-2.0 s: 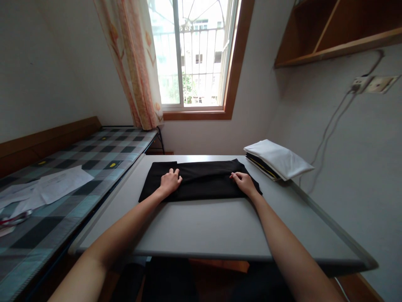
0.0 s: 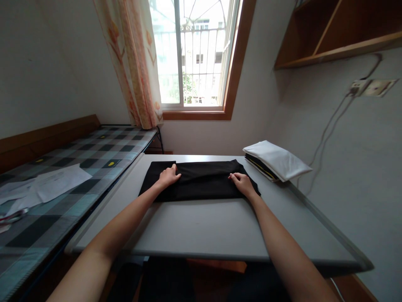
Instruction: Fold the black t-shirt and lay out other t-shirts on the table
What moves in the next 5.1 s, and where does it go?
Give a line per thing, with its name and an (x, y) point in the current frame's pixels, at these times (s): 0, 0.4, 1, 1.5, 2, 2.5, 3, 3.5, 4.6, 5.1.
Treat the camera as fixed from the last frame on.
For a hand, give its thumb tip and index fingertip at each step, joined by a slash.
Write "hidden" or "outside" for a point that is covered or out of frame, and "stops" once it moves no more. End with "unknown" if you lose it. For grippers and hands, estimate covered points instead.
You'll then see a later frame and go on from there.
left hand: (181, 175)/(176, 171) (175, 175)/(175, 170) (174, 177)/(174, 174) (179, 178)/(178, 170) (187, 174)/(180, 164) (179, 177)/(177, 173) (174, 174)/(177, 170) (179, 166)/(175, 166) (178, 193)/(182, 176) (174, 170)/(171, 164)

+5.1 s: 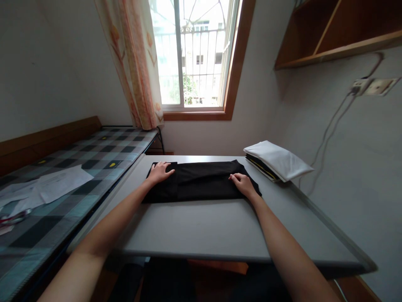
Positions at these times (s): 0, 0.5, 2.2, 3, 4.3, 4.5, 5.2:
black t-shirt: (200, 181) (200, 181) (198, 180) (192, 182) (189, 180) (190, 181) (205, 185)
left hand: (175, 171)/(171, 165) (177, 174)/(174, 168) (148, 187)/(150, 179) (152, 188)/(157, 179) (227, 215)/(228, 203) (229, 210)/(226, 207) (242, 201)/(252, 204)
right hand: (231, 175)/(229, 181) (232, 174)/(231, 179) (218, 184)/(219, 175) (229, 175)/(229, 169) (232, 174)/(231, 172) (232, 173)/(232, 173) (256, 167)/(255, 164)

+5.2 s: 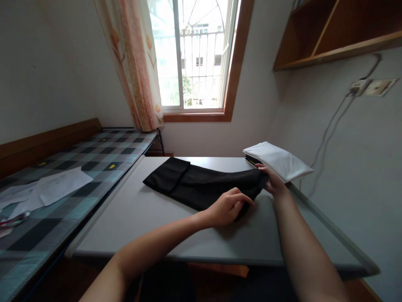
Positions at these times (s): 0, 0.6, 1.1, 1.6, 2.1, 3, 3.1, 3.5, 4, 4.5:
black t-shirt: (204, 186) (189, 183) stops
left hand: (241, 202)/(252, 206) (184, 190)/(186, 190) (190, 204)/(197, 193) (198, 206)/(208, 195) (196, 206)/(201, 191) (173, 186)/(177, 178) (169, 185)/(174, 175) (165, 192)/(173, 183) (170, 190)/(173, 189) (173, 192)/(175, 191)
right hand: (255, 168)/(255, 165) (204, 156)/(202, 153) (217, 164)/(216, 165) (214, 171)/(214, 168) (216, 170)/(216, 168) (213, 168)/(212, 164) (207, 165)/(205, 163) (188, 161)/(189, 162) (188, 162)/(189, 163) (190, 163)/(192, 165)

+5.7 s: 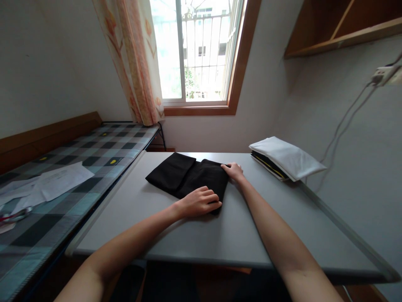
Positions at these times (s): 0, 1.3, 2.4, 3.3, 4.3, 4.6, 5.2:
left hand: (215, 207)/(219, 208) (184, 195)/(192, 189) (170, 191)/(177, 186) (173, 192)/(177, 190) (179, 195)/(183, 194) (187, 196)/(183, 196) (198, 173)/(200, 172)
right hand: (221, 165)/(224, 168) (211, 162)/(215, 165) (192, 160)/(196, 161) (195, 158)/(197, 160) (201, 161)/(202, 160) (206, 157)/(206, 158) (217, 173)/(217, 168)

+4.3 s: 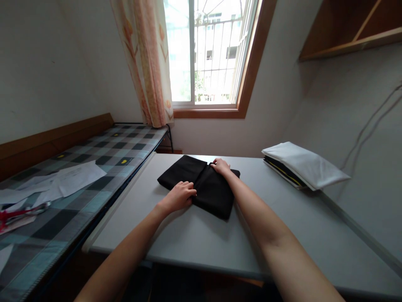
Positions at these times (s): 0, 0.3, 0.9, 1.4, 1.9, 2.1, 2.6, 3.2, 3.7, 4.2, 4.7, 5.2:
black t-shirt: (200, 182) (200, 182) (202, 186) (198, 181) (200, 181) (200, 181) (200, 181) (200, 180) (202, 181) (213, 181) (217, 184) (209, 186)
left hand: (190, 198)/(195, 198) (200, 200)/(195, 199) (211, 177)/(212, 176) (226, 180)/(222, 170) (232, 201)/(233, 190) (233, 230)/(233, 210) (228, 220)/(230, 217) (221, 210)/(225, 205) (219, 211)/(220, 209) (210, 196)/(205, 193) (189, 174)/(184, 172) (187, 171)/(183, 171)
right hand: (211, 165)/(212, 163) (218, 161)/(217, 161) (229, 177)/(228, 173) (231, 179)/(231, 174) (235, 177)/(238, 172) (236, 176)/(240, 171) (235, 175)/(236, 169) (240, 176)/(235, 167) (243, 175)/(240, 168) (253, 183)/(243, 168) (251, 169)/(244, 164) (224, 170)/(225, 174)

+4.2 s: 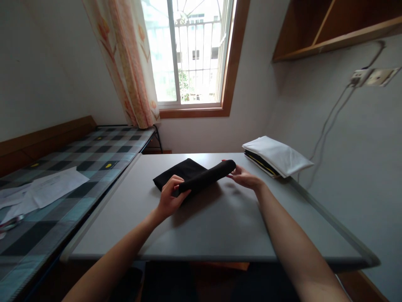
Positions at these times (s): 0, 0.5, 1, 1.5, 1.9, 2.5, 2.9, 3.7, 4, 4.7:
black t-shirt: (193, 176) (196, 178) (193, 182) (192, 183) (192, 184) (192, 184) (193, 190) (193, 169) stops
left hand: (189, 190)/(184, 188) (167, 171)/(164, 170) (171, 169)/(168, 169) (170, 173)/(166, 168) (174, 178)/(170, 172) (175, 175)/(175, 175) (174, 182)/(175, 176) (174, 175)/(173, 174) (174, 178)/(173, 169) (172, 175)/(174, 174)
right hand: (230, 175)/(222, 162) (226, 162)/(222, 158) (206, 165)/(208, 169) (210, 176)/(213, 175) (211, 179)/(213, 175) (199, 169)/(202, 170) (207, 181)/(206, 175) (210, 174)/(212, 171) (213, 174)/(210, 166) (213, 175)/(210, 173)

